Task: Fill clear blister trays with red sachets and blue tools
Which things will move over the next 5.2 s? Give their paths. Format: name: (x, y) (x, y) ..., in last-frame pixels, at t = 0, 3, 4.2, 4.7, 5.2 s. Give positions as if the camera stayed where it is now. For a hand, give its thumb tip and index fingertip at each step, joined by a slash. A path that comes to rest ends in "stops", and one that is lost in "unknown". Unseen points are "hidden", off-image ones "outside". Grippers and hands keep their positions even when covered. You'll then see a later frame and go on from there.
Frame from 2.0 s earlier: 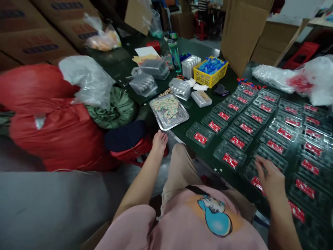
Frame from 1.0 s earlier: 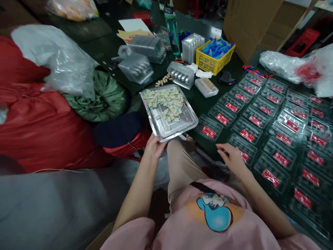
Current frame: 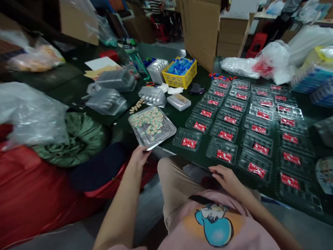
metal tray of erasers: (152, 128) (159, 100) stops
bunch of blue pens: hidden hidden (186, 61) (180, 50) (170, 33)
left hand: (150, 147)/(146, 143) (179, 63)/(173, 53) (185, 66)/(181, 63) unknown

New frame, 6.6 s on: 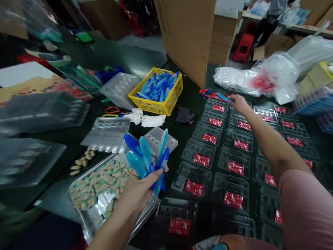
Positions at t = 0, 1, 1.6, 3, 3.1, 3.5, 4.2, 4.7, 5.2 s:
bunch of blue pens: (148, 160) (180, 136) (196, 132) (188, 145) (187, 146) (186, 148) (202, 152) (209, 134) (221, 128)
blue pen: (224, 97) (215, 99) stops
blue pen: hidden hidden hidden (213, 134) (215, 127) (206, 125) stops
blue pen: hidden hidden hidden hidden hidden hidden (228, 128) (237, 100) (240, 100)
left hand: (165, 171)/(155, 166) (194, 145)/(186, 140) (206, 139)/(202, 135) (199, 152)/(195, 149) (197, 153)/(194, 150) (196, 155)/(193, 152) (210, 153)/(206, 156) (220, 136)/(214, 141) (234, 126)/(228, 129)
right hand: (230, 103)/(226, 100) (220, 99)/(217, 99) (212, 109)/(212, 108) (210, 129)/(207, 122) (210, 124)/(207, 118) (202, 125)/(200, 122) (227, 126)/(224, 119) (238, 100)/(236, 99) (234, 119)/(228, 115)

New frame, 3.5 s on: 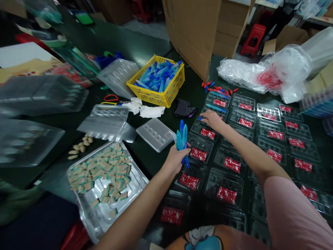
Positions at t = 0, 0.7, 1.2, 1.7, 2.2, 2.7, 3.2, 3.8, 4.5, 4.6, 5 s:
bunch of blue pens: (183, 141) (199, 146) (207, 129) (221, 124) (221, 125) (222, 126) (223, 136) (218, 127) (243, 126) (244, 124) (252, 122)
blue pen: hidden (228, 125) (240, 96) (244, 97) stops
blue pen: hidden hidden hidden (228, 113) (245, 101) (240, 110) (243, 112) stops
blue pen: hidden hidden hidden hidden hidden hidden hidden hidden (270, 116) (280, 107) (265, 104)
left hand: (192, 149)/(189, 146) (207, 148)/(203, 151) (218, 131)/(212, 136) (234, 122)/(227, 125) (234, 125)/(229, 126) (233, 121)/(229, 126) (232, 131)/(229, 128) (229, 130)/(224, 115) (257, 126)/(252, 123) (259, 123)/(253, 121) (264, 120)/(256, 120)
right hand: (202, 120)/(199, 117) (227, 122)/(225, 114) (242, 96)/(239, 95) (235, 116)/(230, 111) (250, 107)/(247, 102) (238, 114)/(235, 115) (232, 139)/(228, 130) (244, 129)/(239, 128) (268, 123)/(266, 118) (278, 114)/(275, 109) (271, 106)/(265, 104)

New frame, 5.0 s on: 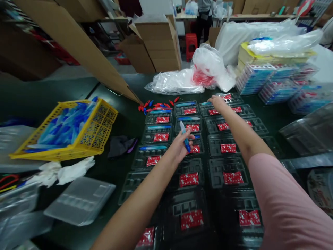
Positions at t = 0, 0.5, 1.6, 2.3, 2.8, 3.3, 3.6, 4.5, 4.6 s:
bunch of blue pens: hidden hidden hidden hidden hidden (75, 115) (41, 119) outside (28, 102)
blue pen: hidden (191, 132) (218, 120) stops
left hand: (192, 129)/(190, 130) (193, 125)/(193, 124) (159, 158)/(158, 149) (94, 128)/(81, 112) (96, 132)/(87, 120) (79, 118)/(75, 121) (64, 115)/(50, 120) outside (29, 90)/outside
right hand: (212, 103)/(208, 103) (199, 131)/(196, 127) (222, 121)/(217, 120) (221, 149)/(214, 146) (221, 157)/(217, 153) (222, 162)/(220, 156) (221, 163)/(218, 158) (160, 160)/(163, 137) (144, 162)/(153, 128)

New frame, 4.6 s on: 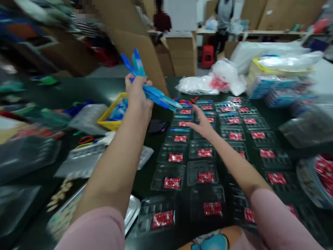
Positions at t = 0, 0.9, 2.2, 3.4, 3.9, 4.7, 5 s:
bunch of blue pens: (146, 85) (215, 121) (214, 131) (226, 135) (221, 144) (217, 148) (222, 148)
blue pen: hidden (233, 142) (230, 145) (251, 114) stops
left hand: (148, 79)/(137, 79) (217, 119)/(212, 117) (217, 127)/(211, 125) (229, 133)/(223, 129) (225, 139)/(221, 134) (221, 143)/(218, 137) (227, 142)/(222, 135)
right hand: (188, 124)/(193, 107) (244, 103)/(242, 101) (231, 147)/(229, 144) (231, 123)/(227, 123) (230, 125)/(227, 122) (230, 126)/(227, 126) (227, 134)/(225, 132)

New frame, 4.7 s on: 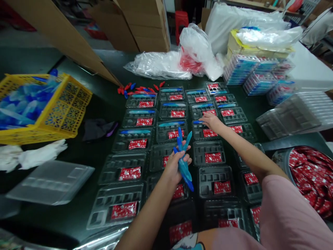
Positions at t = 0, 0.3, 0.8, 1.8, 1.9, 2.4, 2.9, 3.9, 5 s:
bunch of blue pens: (183, 158) (189, 158) (195, 164) (218, 176) (219, 181) (213, 202) (209, 194) outside (239, 212)
blue pen: hidden (193, 139) (245, 109) (237, 119) stops
blue pen: hidden hidden hidden (216, 145) (224, 147) (244, 140) (244, 141) (250, 141) (250, 141)
blue pen: hidden hidden hidden hidden hidden hidden hidden (228, 235) (261, 166)
left hand: (187, 152)/(185, 142) (194, 151)/(190, 139) (200, 153)/(198, 142) (229, 171)/(229, 162) (230, 177)/(231, 167) (224, 191)/(219, 163) (219, 181)/(214, 156) outside/(232, 242) (256, 209)/(245, 188)
right hand: (202, 122)/(199, 122) (196, 138)/(193, 135) (247, 109)/(245, 105) (217, 150)/(209, 143) (224, 152)/(216, 144) (248, 138)/(241, 136) (246, 133)/(239, 128) (247, 241)/(235, 232) (251, 210)/(246, 202)

